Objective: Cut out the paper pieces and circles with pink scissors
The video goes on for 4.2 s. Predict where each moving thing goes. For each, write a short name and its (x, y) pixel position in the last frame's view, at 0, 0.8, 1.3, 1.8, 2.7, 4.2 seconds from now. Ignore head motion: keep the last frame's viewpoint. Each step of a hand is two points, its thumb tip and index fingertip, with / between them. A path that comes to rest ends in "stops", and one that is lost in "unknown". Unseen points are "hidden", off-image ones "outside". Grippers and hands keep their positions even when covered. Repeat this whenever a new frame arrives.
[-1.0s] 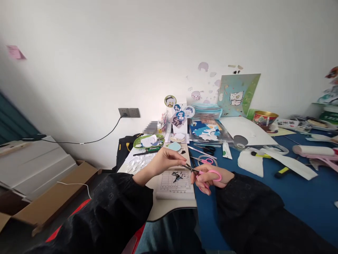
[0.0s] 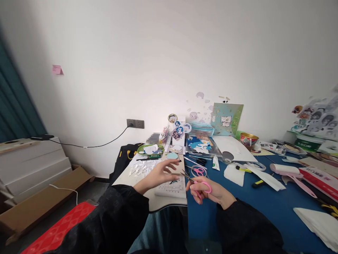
pink-handled scissors: (196, 183) (211, 180) (212, 180) (201, 169) (187, 155) (187, 159)
left hand: (177, 172)/(179, 165) (166, 167)/(166, 162) (169, 173)/(170, 165) (166, 171)/(167, 165) (173, 157)/(173, 155) (172, 161)/(176, 160)
right hand: (188, 187)/(184, 189) (207, 174)/(202, 172) (207, 174)/(203, 172) unknown

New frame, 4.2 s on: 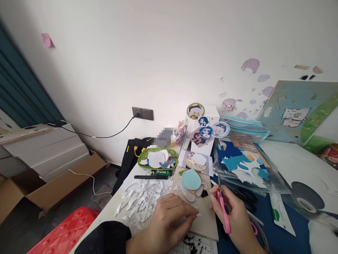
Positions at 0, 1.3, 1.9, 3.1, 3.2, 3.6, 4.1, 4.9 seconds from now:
pink-handled scissors: (222, 202) (229, 198) (223, 215) (224, 223) (224, 220) (222, 222) (222, 240) (221, 245)
small white paper piece: (198, 214) (193, 200) (198, 211) (205, 226) (205, 223) (204, 226) (195, 205) (197, 211)
left hand: (193, 215)/(201, 215) (192, 202)/(193, 202) (198, 213)/(198, 215) (206, 232)/(207, 234) (207, 227)/(207, 231) (210, 233)/(210, 238) (198, 208)/(196, 213) (202, 217)/(197, 223)
right hand: (208, 198)/(211, 197) (215, 191)/(213, 185) (208, 213)/(209, 207) (206, 225)/(207, 217) (207, 223)/(207, 216) (206, 223)/(207, 217) (205, 248)/(206, 238) outside/(202, 247)

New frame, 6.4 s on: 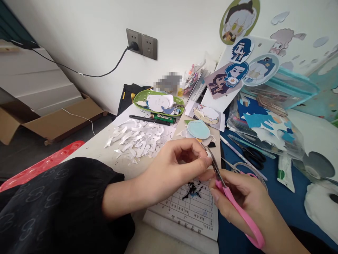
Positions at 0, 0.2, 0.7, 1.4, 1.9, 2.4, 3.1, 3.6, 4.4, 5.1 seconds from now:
pink-handled scissors: (227, 191) (228, 191) (229, 188) (232, 191) (230, 191) (230, 191) (231, 190) (232, 192) (233, 192) (236, 191)
left hand: (218, 161)/(207, 168) (216, 161)/(207, 167) (215, 160)/(211, 166) (217, 158)/(211, 167) (219, 162)/(211, 171) (215, 166)/(210, 171) (218, 158)/(212, 167) (225, 164)/(211, 171) (218, 165)/(208, 171) (222, 165)/(211, 172)
right hand: (208, 193)/(220, 201) (213, 196)/(213, 199) (215, 193)/(206, 190) (213, 197)/(226, 201) (211, 195)/(225, 201) (216, 193)/(203, 191) (214, 196)/(216, 194) (212, 199)/(207, 193) (217, 195)/(207, 193) (224, 200)/(212, 195)

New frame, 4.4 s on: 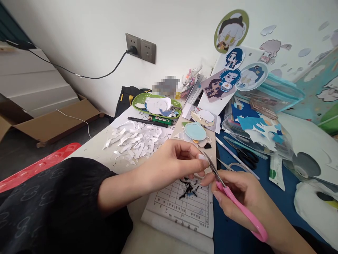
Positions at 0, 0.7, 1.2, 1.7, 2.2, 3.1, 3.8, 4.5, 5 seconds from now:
small white paper piece: (203, 159) (206, 158) (206, 159) (206, 161) (206, 161) (207, 161) (208, 162) (210, 168) (211, 170)
left hand: (213, 164)/(203, 170) (216, 164)/(206, 170) (217, 166)/(204, 172) (219, 168)/(207, 172) (218, 167)/(208, 171) (210, 157)/(207, 166) (209, 160)/(207, 166) (213, 165)/(209, 170) (212, 167)/(212, 174)
right hand: (212, 194)/(203, 192) (219, 198)/(207, 194) (214, 201)/(207, 197) (212, 200)/(203, 194) (211, 195)/(201, 195) (209, 192)/(201, 189) (212, 194)/(203, 192) (211, 201)/(209, 196) (212, 200)/(205, 196)

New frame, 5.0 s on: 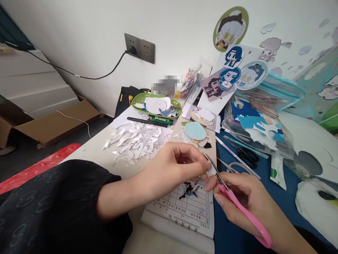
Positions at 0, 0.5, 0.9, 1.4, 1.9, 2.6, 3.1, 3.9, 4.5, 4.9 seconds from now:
pink-handled scissors: (229, 193) (229, 193) (230, 193) (243, 200) (255, 222) (214, 184) (210, 190) (220, 186) (214, 108) (230, 159)
small white paper piece: (211, 170) (211, 170) (210, 173) (200, 150) (204, 152) (189, 132) (185, 133) (185, 135) (184, 137) (195, 149)
left hand: (212, 167)/(212, 175) (213, 167)/(213, 175) (215, 170)/(209, 174) (204, 153)/(195, 158) (207, 151)/(201, 157) (199, 138)/(194, 142) (186, 127)/(188, 124) unknown
right hand: (213, 200)/(205, 196) (211, 192)/(205, 192) (218, 205)/(209, 199) (223, 217)/(218, 205) outside/(211, 216) (209, 180)/(202, 167) (200, 185)/(197, 175) (206, 182)/(204, 171) (205, 107)/(206, 100) (210, 151)/(206, 145)

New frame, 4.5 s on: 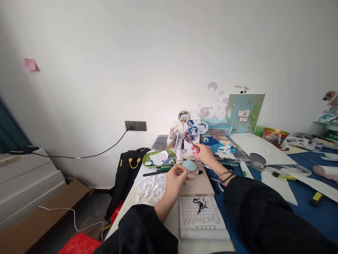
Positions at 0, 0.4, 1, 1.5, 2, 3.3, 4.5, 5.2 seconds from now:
pink-handled scissors: (195, 148) (212, 172) (211, 175) (213, 173) (217, 178) (213, 193) (216, 198) (216, 196)
small white paper piece: (186, 171) (194, 174) (203, 178) (204, 177) (200, 175) (199, 175) (200, 178) (200, 180)
left hand: (189, 167)/(188, 165) (195, 171)/(195, 171) (205, 179)/(202, 177) (205, 179)/(205, 182) (203, 179)/(200, 178) (200, 174)/(199, 177) (200, 177)/(198, 180) (201, 178)/(198, 181)
right hand: (190, 149)/(189, 145) (202, 172)/(199, 170) (204, 180)/(204, 176) (205, 178)/(205, 173) (210, 184)/(212, 183) (208, 200)/(204, 196) (209, 203)/(201, 202) (209, 202)/(205, 203)

